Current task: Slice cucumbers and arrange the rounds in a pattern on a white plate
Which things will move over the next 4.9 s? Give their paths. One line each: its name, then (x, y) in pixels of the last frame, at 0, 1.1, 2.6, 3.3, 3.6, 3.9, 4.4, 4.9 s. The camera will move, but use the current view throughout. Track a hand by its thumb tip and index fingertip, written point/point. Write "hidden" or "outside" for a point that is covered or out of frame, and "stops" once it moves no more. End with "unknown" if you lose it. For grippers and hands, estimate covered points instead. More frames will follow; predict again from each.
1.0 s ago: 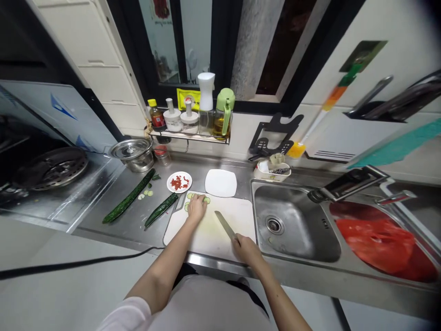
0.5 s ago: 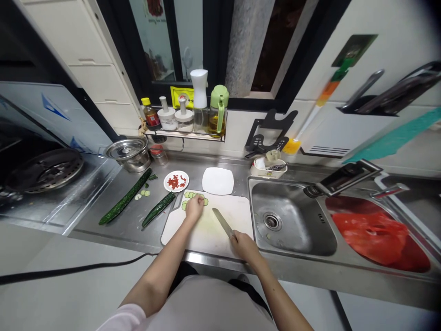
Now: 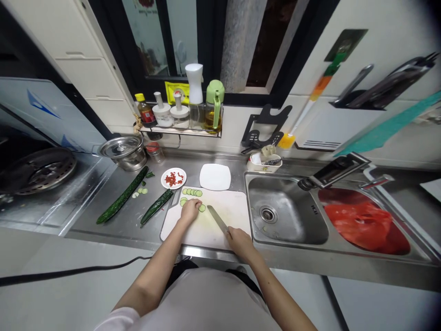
right hand: (228, 232)/(228, 235) (224, 235)/(222, 235) (224, 232)/(218, 230) (222, 232)/(218, 230) (225, 237)/(221, 235) (226, 238)/(222, 236) (224, 236)/(221, 234) (228, 241)/(225, 240)

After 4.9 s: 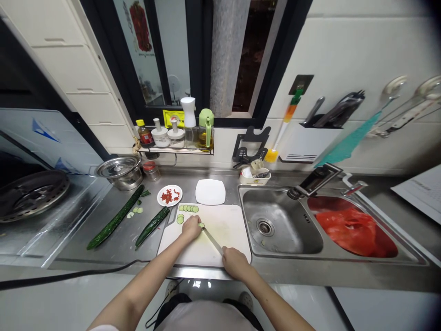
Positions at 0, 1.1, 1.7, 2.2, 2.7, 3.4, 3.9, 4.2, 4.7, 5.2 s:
kitchen knife with black handle: (218, 246) (225, 237) (223, 236) (223, 236) (223, 237) (216, 241) (213, 242) stops
round cucumber slice: (201, 225) (180, 222) (180, 217) hidden hidden hidden hidden hidden hidden hidden
round cucumber slice: (196, 209) (196, 209) (196, 209) (196, 208) (197, 212) (199, 225) stops
left hand: (199, 227)/(199, 223) (177, 223)/(177, 221) (178, 217)/(179, 215) (194, 209)/(194, 206) (193, 211)/(195, 207) (194, 222)/(196, 223) stops
right hand: (227, 256)/(224, 255) (229, 245)/(230, 247) (228, 244)/(228, 246) (229, 246)/(228, 246) (229, 246)/(228, 246) (222, 249)/(222, 250) (220, 251)/(218, 252) (220, 252)/(218, 252) (219, 252)/(217, 251) (218, 249)/(215, 249)

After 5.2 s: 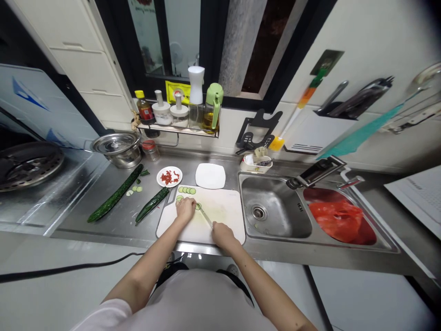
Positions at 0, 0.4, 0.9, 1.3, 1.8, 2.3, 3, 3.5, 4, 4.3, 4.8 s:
kitchen knife with black handle: (209, 222) (210, 222) (211, 223) (210, 221) (212, 223) (212, 225) (216, 224) (221, 216) stops
round cucumber slice: (198, 206) (198, 206) (198, 206) (198, 206) (199, 206) (199, 208) (200, 208) (199, 210) (179, 206) (178, 206) hidden
left hand: (194, 204)/(195, 206) (194, 203)/(195, 205) (193, 204)/(195, 205) (193, 203)/(195, 205) (195, 206)/(197, 204) (196, 208)/(197, 205) (196, 208)/(197, 205) (198, 209)/(196, 210) (177, 206)/(175, 207) (175, 207)/(174, 205) (187, 194)/(187, 190)
right hand: (217, 230)/(213, 229) (217, 231)/(214, 230) (218, 232)/(215, 231) (217, 230)/(213, 229) (218, 233)/(216, 232) (219, 232)/(215, 232) (223, 230)/(221, 229) (224, 227)/(223, 218) (225, 227)/(224, 225) (224, 228)/(224, 221) (226, 227)/(228, 229)

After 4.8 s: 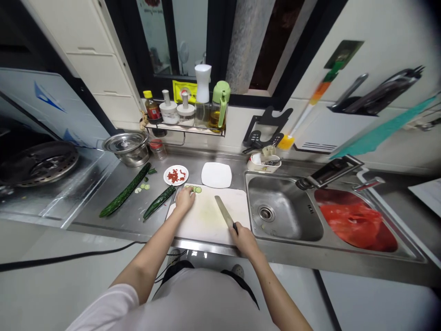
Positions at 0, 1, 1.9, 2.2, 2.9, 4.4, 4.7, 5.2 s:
kitchen knife with black handle: (227, 217) (229, 219) (229, 218) (226, 220) (221, 227) stops
round cucumber slice: (198, 189) (202, 204) stops
left hand: (193, 193)/(193, 189) (200, 199)/(204, 202) (205, 209)/(206, 204) (204, 207)/(204, 202) (204, 207)/(203, 203) stops
right hand: (232, 227)/(234, 229) (232, 227)/(235, 229) (233, 227)/(235, 229) (231, 229)/(232, 231) (228, 236)/(229, 236) (227, 232)/(226, 231) stops

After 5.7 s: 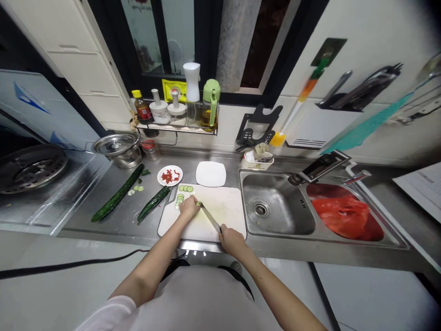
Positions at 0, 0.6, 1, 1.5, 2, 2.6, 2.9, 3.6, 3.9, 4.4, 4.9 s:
kitchen knife with black handle: (215, 223) (214, 223) (214, 222) (219, 224) (226, 221) stops
round cucumber slice: (199, 204) (200, 206) (200, 206) (202, 204) (202, 205) (183, 208) (179, 208) hidden hidden hidden (177, 209)
round cucumber slice: (190, 188) (190, 188) (190, 188) (190, 188) (190, 188) (190, 188) (190, 188) (190, 188) (191, 188) (191, 190) (201, 202)
left hand: (198, 205)/(196, 202) (195, 204)/(197, 203) (195, 204)/(198, 203) (196, 204)/(198, 202) (197, 205)/(199, 202) (180, 207)/(181, 206) (174, 208)/(175, 206) (187, 191)/(187, 186) (190, 189)/(190, 186) (189, 190)/(190, 187) (198, 202)/(198, 202)
right hand: (222, 233)/(222, 232) (221, 232)/(222, 232) (222, 232)/(221, 231) (226, 234)/(227, 234) (230, 229)/(232, 231) stops

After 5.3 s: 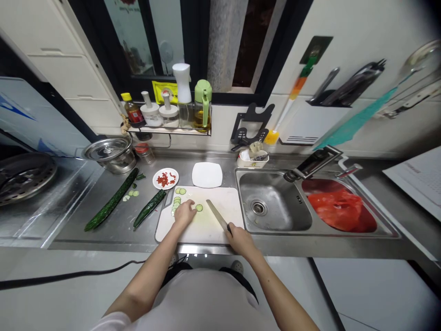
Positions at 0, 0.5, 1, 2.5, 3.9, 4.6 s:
kitchen knife with black handle: (222, 221) (216, 226) (215, 228) (213, 227) (214, 226) (217, 228)
right hand: (227, 230)/(228, 230) (223, 236)/(223, 236) (222, 238)/(223, 238) (220, 237)/(220, 235) (223, 237)/(221, 234) (226, 240)/(224, 238)

